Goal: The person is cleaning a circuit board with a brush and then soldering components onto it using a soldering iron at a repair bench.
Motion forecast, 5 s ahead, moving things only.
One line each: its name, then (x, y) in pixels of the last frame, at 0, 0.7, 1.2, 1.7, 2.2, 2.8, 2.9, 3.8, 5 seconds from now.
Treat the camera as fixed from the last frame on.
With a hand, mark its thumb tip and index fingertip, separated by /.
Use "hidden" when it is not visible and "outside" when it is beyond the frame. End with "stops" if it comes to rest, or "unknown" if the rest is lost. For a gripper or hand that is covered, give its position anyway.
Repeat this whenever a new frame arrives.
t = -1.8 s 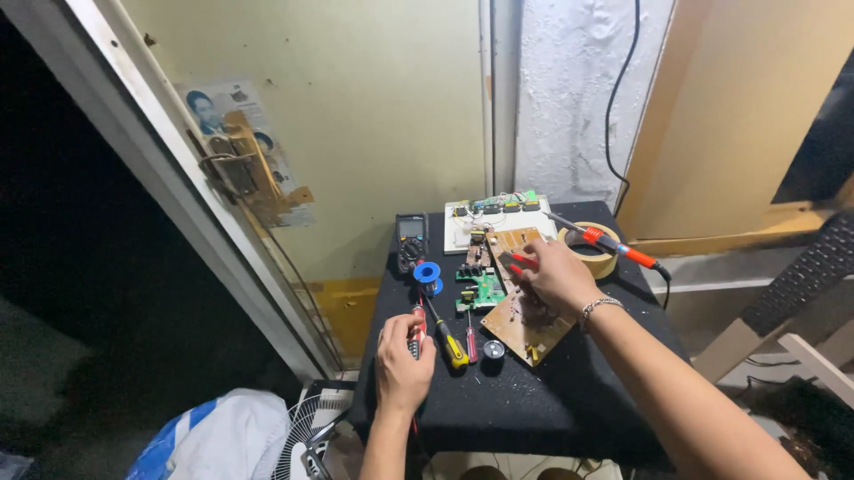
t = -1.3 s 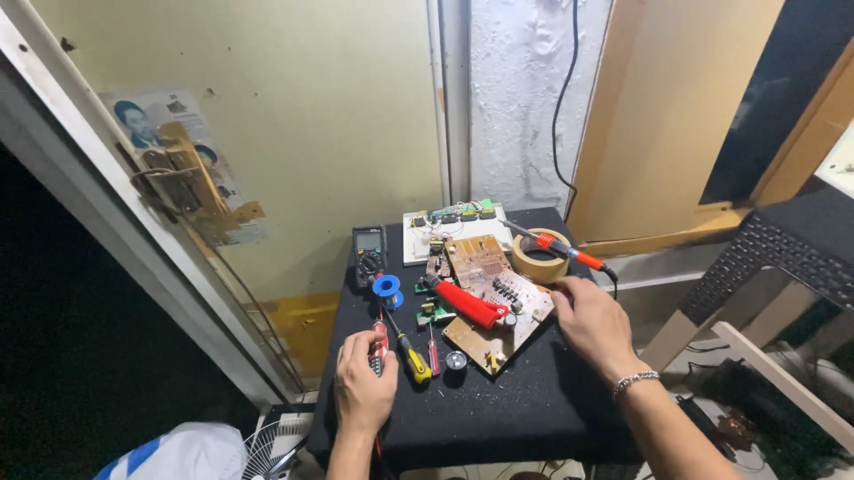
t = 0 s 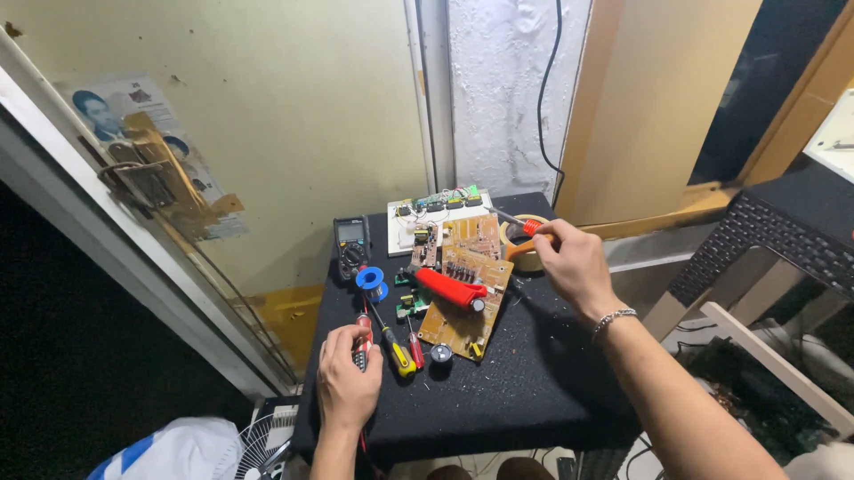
orange-handled brush: (522, 249) (576, 291) (571, 300) (622, 296) (581, 343) (561, 322) (558, 338) (617, 332) (630, 338)
right hand: (540, 238)/(537, 238) (578, 258)/(590, 270) (565, 293)/(568, 300) (612, 290)/(613, 287) (594, 375)/(575, 353) (565, 355)/(551, 329) (573, 373)/(552, 345) (612, 360)/(607, 339) (623, 345)/(625, 322)

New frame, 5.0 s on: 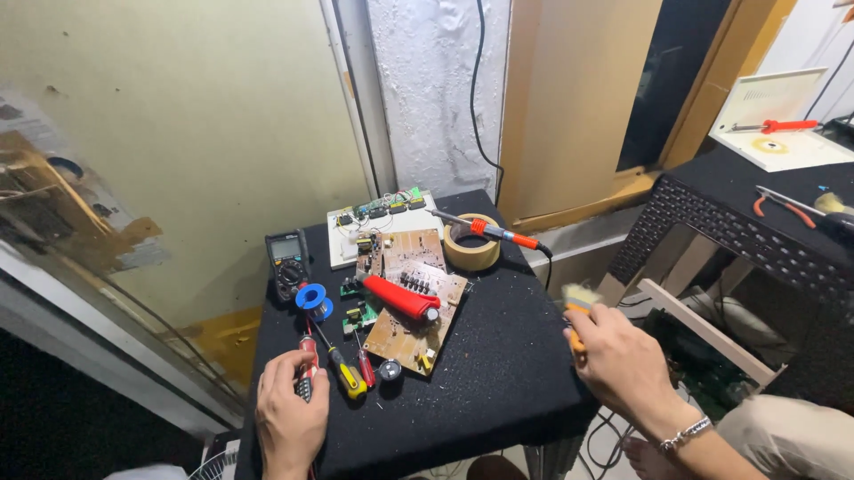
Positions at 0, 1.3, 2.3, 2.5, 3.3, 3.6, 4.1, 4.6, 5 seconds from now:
orange-handled brush: (576, 327) (539, 306) (574, 321) (532, 354) (557, 321) (511, 305) (492, 309) stops
large green and tan circuit board: (415, 320) (415, 320) (415, 320) (415, 320) (415, 320) (415, 320) (415, 320) (415, 320) (437, 314)
left hand: (318, 375)/(311, 360) (316, 374)/(311, 360) (319, 375)/(313, 363) (318, 375)/(313, 363) (319, 375)/(313, 362) (319, 374)/(312, 361) (321, 373)/(316, 360) (320, 366)/(314, 356) (428, 283)/(395, 286)
right hand: (570, 335)/(571, 312) (549, 323)/(536, 304) (568, 340)/(570, 322) (537, 387)/(527, 362) (551, 353)/(550, 326) (519, 334)/(504, 308) (485, 367)/(492, 324) (499, 346)/(487, 313) (501, 344)/(489, 319)

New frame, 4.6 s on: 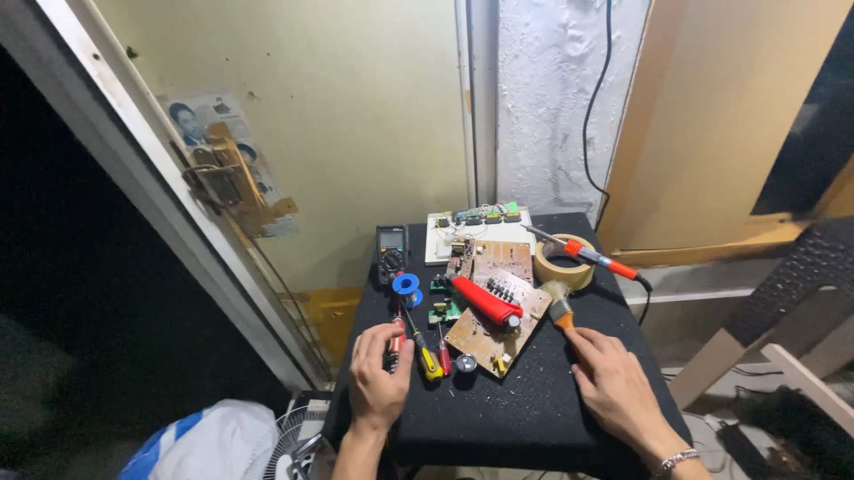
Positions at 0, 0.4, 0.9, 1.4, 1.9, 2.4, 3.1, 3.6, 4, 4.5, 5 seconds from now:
red utility knife: (486, 300) (488, 296) (486, 295) (498, 297) (466, 307) (438, 316) (448, 314) stops
orange-handled brush: (566, 321) (568, 324) (566, 326) (569, 317) (565, 319) (569, 320) (576, 322) (555, 307) stops
large green and tan circuit board: (499, 327) (517, 323) (516, 324) (513, 318) (438, 271) (463, 311) (463, 303) (513, 336) (534, 345) (537, 346) (543, 345)
orange soldering iron: (587, 255) (587, 255) (587, 255) (587, 255) (587, 255) (587, 255) (587, 255) (587, 255) (591, 255) (613, 257) (626, 253)
left hand: (407, 342)/(403, 332) (513, 291)/(481, 288) (514, 284)/(468, 284) (503, 301)/(502, 297) (428, 285)/(419, 280) (458, 327)/(441, 321) (462, 322)/(442, 351) (503, 357)/(490, 367) (502, 372)/(504, 354) (504, 370)/(505, 366) (516, 351)/(515, 340)
right hand: (575, 368)/(568, 333) (578, 367)/(569, 340) (583, 364)/(573, 343) (588, 364)/(581, 335) (586, 373)/(572, 334) (597, 371)/(582, 336) (605, 365)/(589, 336) (601, 304)/(591, 302) (633, 257)/(608, 264) (641, 262)/(626, 260) (650, 263)/(634, 248)

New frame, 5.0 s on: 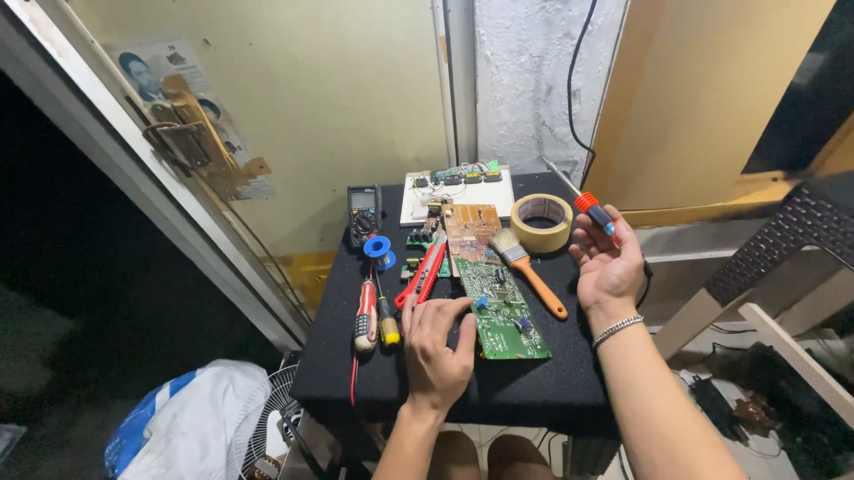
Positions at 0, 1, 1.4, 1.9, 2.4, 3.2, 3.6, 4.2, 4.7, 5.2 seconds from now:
large green and tan circuit board: (502, 309) (479, 297) (471, 298) (477, 305) (489, 282) (505, 265) stops
orange soldering iron: (596, 215) (594, 212) (595, 211) (578, 206) (585, 211) (591, 212) (585, 211) (581, 212) (549, 218) (540, 219)
left hand: (472, 316)/(471, 305) (446, 303)/(446, 305) (437, 305)/(438, 307) (464, 318)/(452, 310) (454, 305)/(448, 289) (476, 288)/(473, 280) (481, 289)/(480, 280) (486, 285)/(488, 280) (488, 286)/(493, 279) (494, 280)/(495, 282)
right hand: (620, 225)/(605, 209) (617, 221)/(602, 207) (624, 219)/(609, 206) (594, 216)/(597, 198) (603, 218)/(601, 200) (604, 220)/(600, 202) (598, 219)/(593, 202) (594, 222)/(590, 204) (518, 260)/(539, 213) (512, 267)/(526, 214)

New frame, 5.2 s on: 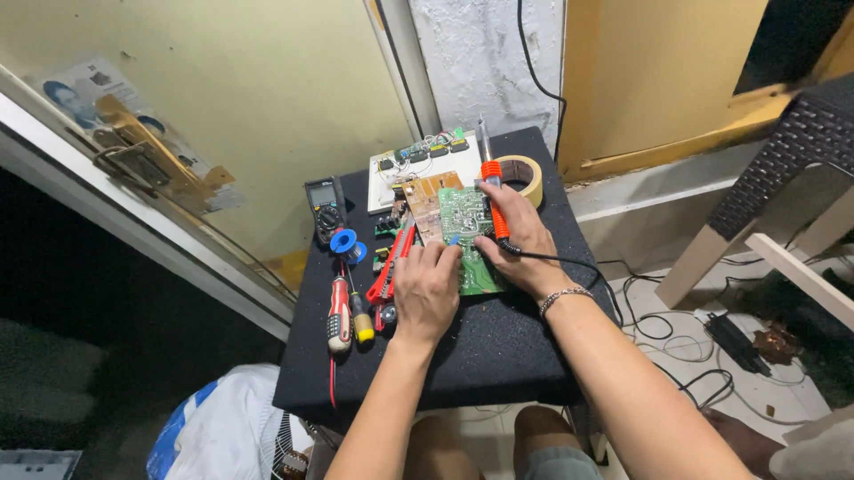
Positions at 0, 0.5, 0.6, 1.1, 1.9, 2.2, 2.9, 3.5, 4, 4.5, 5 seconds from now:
left hand: (456, 256)/(458, 257) (461, 257)/(461, 256) (460, 257)/(461, 256) (455, 252)/(457, 253) (457, 257)/(458, 256) (455, 260)/(457, 257) (457, 255)/(454, 254) (454, 257)/(450, 259) (455, 262)/(454, 260) (372, 283)/(368, 272) (362, 259)/(338, 233)
right hand: (474, 239)/(478, 181) (475, 240)/(475, 185) (475, 241)/(474, 186) (475, 241)/(475, 186) (474, 240)/(474, 187) (473, 242)/(474, 189) (475, 243)/(475, 189) (473, 244)/(472, 192) (471, 244)/(470, 191) (467, 240)/(474, 186) (493, 212)/(493, 186)

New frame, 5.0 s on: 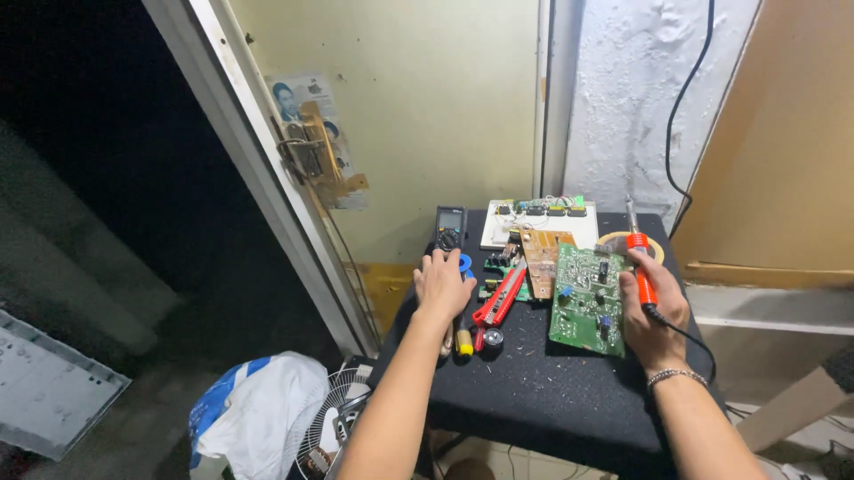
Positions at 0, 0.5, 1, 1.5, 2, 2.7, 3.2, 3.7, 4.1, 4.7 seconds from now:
orange soldering iron: (639, 255) (635, 252) (634, 250) (635, 244) (652, 255) (631, 264) (618, 268) (712, 276) (722, 301) (705, 316)
blue solder spool: (463, 265) (475, 257) (490, 220) (580, 281) (576, 298) (562, 345) (556, 364) hidden hidden hidden
left hand: (473, 282)/(458, 253) (472, 255)/(466, 253) (485, 228)/(478, 204) (572, 287)/(589, 259) (579, 288)/(589, 270) (566, 345)/(582, 319) (572, 335)/(564, 328) (566, 335)/(566, 341) stops
right hand: (624, 273)/(631, 251) (620, 271)/(627, 249) (620, 274)/(627, 249) (612, 274)/(619, 253) (632, 274)/(647, 261) (617, 288)/(623, 278) (606, 293)/(610, 282) (743, 270)/(719, 269) (743, 286)/(719, 292) (719, 297)/(704, 306)

